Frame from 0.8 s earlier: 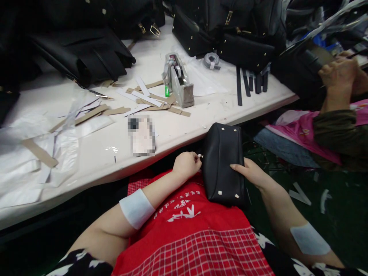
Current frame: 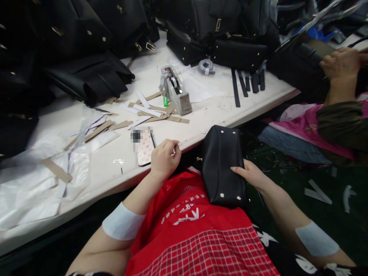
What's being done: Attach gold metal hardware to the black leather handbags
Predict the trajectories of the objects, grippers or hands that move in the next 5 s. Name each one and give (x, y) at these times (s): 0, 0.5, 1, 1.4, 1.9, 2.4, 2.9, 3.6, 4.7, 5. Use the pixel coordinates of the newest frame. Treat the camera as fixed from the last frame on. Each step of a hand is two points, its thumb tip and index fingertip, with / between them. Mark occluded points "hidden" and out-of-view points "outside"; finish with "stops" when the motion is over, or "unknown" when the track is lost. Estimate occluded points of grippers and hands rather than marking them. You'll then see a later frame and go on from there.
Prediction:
left hand: (177, 149)/(179, 146) (195, 190)/(200, 192) (223, 198)/(219, 195) (222, 200)/(217, 202) (234, 201)/(239, 203) (238, 201)/(233, 201) (240, 201)/(236, 202) (240, 204)/(238, 204) (232, 196)/(236, 198) (241, 202)/(241, 201)
right hand: (230, 167)/(227, 163) (226, 168)/(229, 159) (225, 168)/(227, 160) (225, 168)/(227, 161) (225, 168)/(227, 160) (225, 167)/(227, 160) (224, 167)/(227, 160) (224, 167)/(226, 159) (231, 160)/(232, 160) (230, 161)/(232, 160)

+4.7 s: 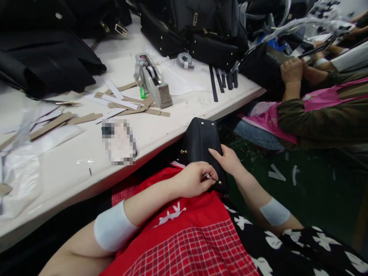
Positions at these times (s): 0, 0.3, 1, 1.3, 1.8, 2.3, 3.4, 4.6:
black leather handbag with gold studs: (203, 150) (204, 150) (204, 150) (210, 156) (204, 177) (197, 180) (191, 183) (188, 183)
small wad of protective film scraps: (206, 176) (208, 177) (210, 179) (188, 159) (160, 163) (159, 169) (138, 162) (145, 163)
left hand: (213, 181)/(216, 182) (221, 186)/(221, 185) (218, 182)/(215, 184) (202, 162)/(199, 161) (170, 161)/(171, 158) (163, 169)/(165, 169) (153, 160)/(148, 163) (156, 166)/(156, 162)
right hand: (211, 150)/(212, 150) (210, 151)/(212, 151) (208, 153)/(212, 149) (215, 149)/(213, 147) (204, 171)/(203, 172) unknown

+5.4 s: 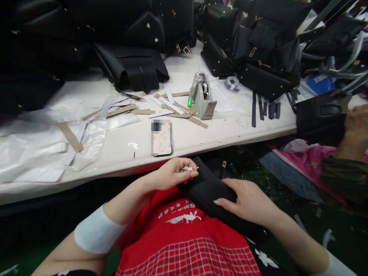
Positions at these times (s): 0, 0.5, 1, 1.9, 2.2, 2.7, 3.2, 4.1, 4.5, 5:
black leather handbag with gold studs: (220, 196) (221, 190) (223, 186) (260, 156) (231, 180) (231, 176) (228, 174) (225, 167) (223, 170) (225, 170)
small wad of protective film scraps: (187, 169) (174, 158) (177, 160) (174, 157) (181, 159) (189, 162) (189, 162) (190, 162) (186, 168) hidden
left hand: (197, 172)/(193, 174) (181, 164)/(179, 161) (184, 160)/(187, 161) (186, 158)/(185, 160) (191, 153)/(191, 162) (203, 164)/(204, 162) (203, 164)/(199, 168) (203, 160)/(199, 167) (202, 172)/(202, 164) (205, 173)/(203, 179)

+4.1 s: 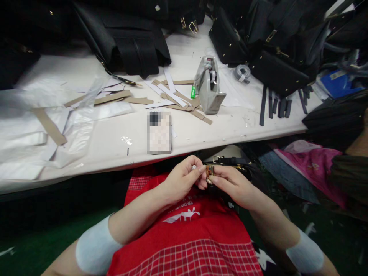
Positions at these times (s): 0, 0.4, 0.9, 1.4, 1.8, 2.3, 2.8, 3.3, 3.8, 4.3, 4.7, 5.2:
black leather handbag with gold studs: (235, 176) (231, 178) (232, 177) (228, 182) (233, 190) (247, 203) (246, 202) (244, 197) (241, 198) (240, 196) (238, 191) (241, 195)
small wad of protective film scraps: (194, 167) (188, 173) hidden hidden hidden hidden hidden hidden hidden hidden hidden hidden
left hand: (209, 166)/(203, 172) (206, 180)/(207, 170) (209, 180)/(206, 185) (201, 166)/(194, 177) (214, 174)/(197, 177) (215, 188)/(213, 185) (213, 183)/(215, 180) (215, 176)/(209, 180) (211, 172)/(206, 181) (213, 173)/(209, 182) stops
right hand: (208, 179)/(206, 189) (213, 176)/(224, 189) (209, 190)/(215, 200) (220, 195)/(215, 205) (225, 198)/(208, 186) (229, 191)/(225, 195) (215, 186)/(215, 181) (213, 185)/(213, 189) (218, 181)/(220, 188) (218, 177)/(220, 180) (216, 177)/(219, 176) (216, 176)/(215, 174)

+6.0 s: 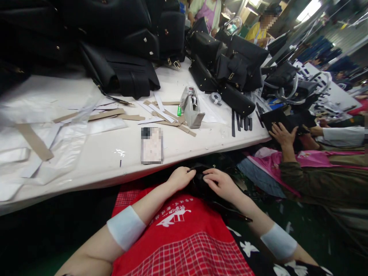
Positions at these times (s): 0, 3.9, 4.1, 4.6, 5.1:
black leather handbag with film-covered studs: hidden (255, 198) (221, 188) (210, 189) (209, 189)
left hand: (194, 171)/(192, 181) (185, 172)/(185, 178) (186, 178)/(189, 182) (194, 182)/(194, 178) (196, 181)/(193, 183)
right hand: (206, 180)/(203, 182) (220, 178)/(215, 172) (219, 168)/(212, 165) (201, 163)/(195, 164) (198, 158)/(197, 165)

